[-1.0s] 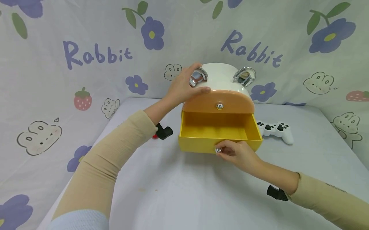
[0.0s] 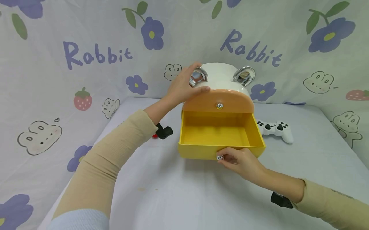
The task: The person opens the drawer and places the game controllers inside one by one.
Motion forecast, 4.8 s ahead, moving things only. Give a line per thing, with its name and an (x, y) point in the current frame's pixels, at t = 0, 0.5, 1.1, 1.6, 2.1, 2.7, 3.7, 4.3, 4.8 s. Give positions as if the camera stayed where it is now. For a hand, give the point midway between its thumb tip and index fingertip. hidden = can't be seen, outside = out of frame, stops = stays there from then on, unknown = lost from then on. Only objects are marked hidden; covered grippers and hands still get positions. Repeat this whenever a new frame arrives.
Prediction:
yellow drawer: (217, 147) (218, 151) (219, 153) stops
right hand: (213, 162) (214, 167) (215, 170) (219, 171) (252, 135) (272, 104) (267, 122) (262, 128) (261, 129)

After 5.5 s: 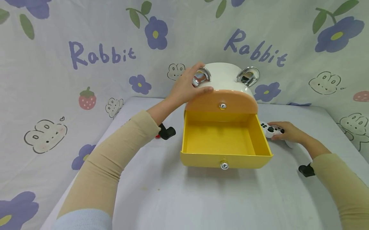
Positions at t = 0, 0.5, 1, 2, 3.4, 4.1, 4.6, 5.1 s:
white game controller: (276, 132) (281, 130) (292, 121) (304, 103) (242, 121) (229, 130) (223, 133) (223, 135)
right hand: (264, 132) (268, 130) (281, 121) (288, 102) (229, 121) (217, 130) (212, 134) (212, 135)

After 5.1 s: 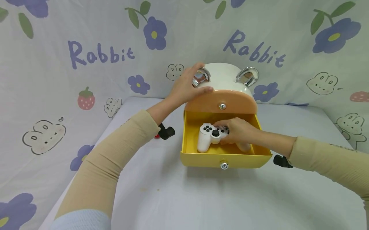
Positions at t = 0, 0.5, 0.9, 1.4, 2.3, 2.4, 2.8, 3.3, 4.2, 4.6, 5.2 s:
yellow drawer: (222, 156) (222, 156) (222, 156) (222, 156) (222, 156) (222, 156) (220, 157) (221, 157) (222, 152) (218, 143) (216, 128)
right hand: (211, 136) (211, 135) (216, 130) (224, 130) (225, 168) (223, 172) (218, 174) (216, 170) (219, 165) (215, 155) (211, 137)

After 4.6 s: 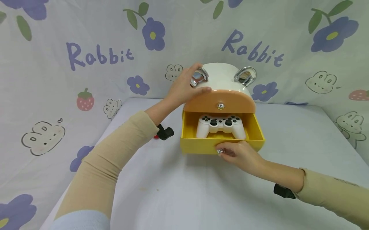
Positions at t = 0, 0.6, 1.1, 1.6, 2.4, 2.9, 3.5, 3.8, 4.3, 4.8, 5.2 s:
yellow drawer: (217, 142) (214, 127) (212, 121) (212, 120) (212, 120) (211, 120) (211, 120) (212, 120) (215, 120) stops
right hand: (213, 154) (209, 137) (208, 128) (208, 126) (208, 126) (208, 126) (209, 125) (209, 125) (213, 128) (215, 137) (212, 137)

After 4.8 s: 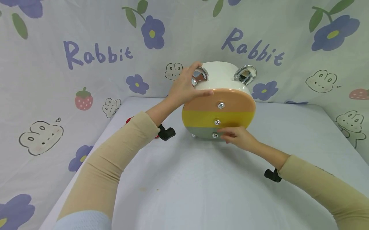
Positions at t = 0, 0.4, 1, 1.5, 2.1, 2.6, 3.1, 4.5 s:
left hand: (203, 79) (202, 78) (202, 77) (201, 75) (201, 76) (201, 75) (201, 76) (200, 146)
right hand: (214, 137) (212, 137) (210, 137) (211, 136) (215, 128) (228, 92) (230, 81) (232, 80)

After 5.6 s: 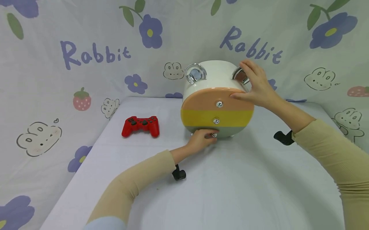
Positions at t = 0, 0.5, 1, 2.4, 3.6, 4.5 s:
gray-green drawer: (217, 132) (217, 132) (218, 132) (217, 143) (218, 149) (218, 151)
left hand: (212, 137) (212, 137) (212, 137) (214, 155) (214, 167) (214, 170)

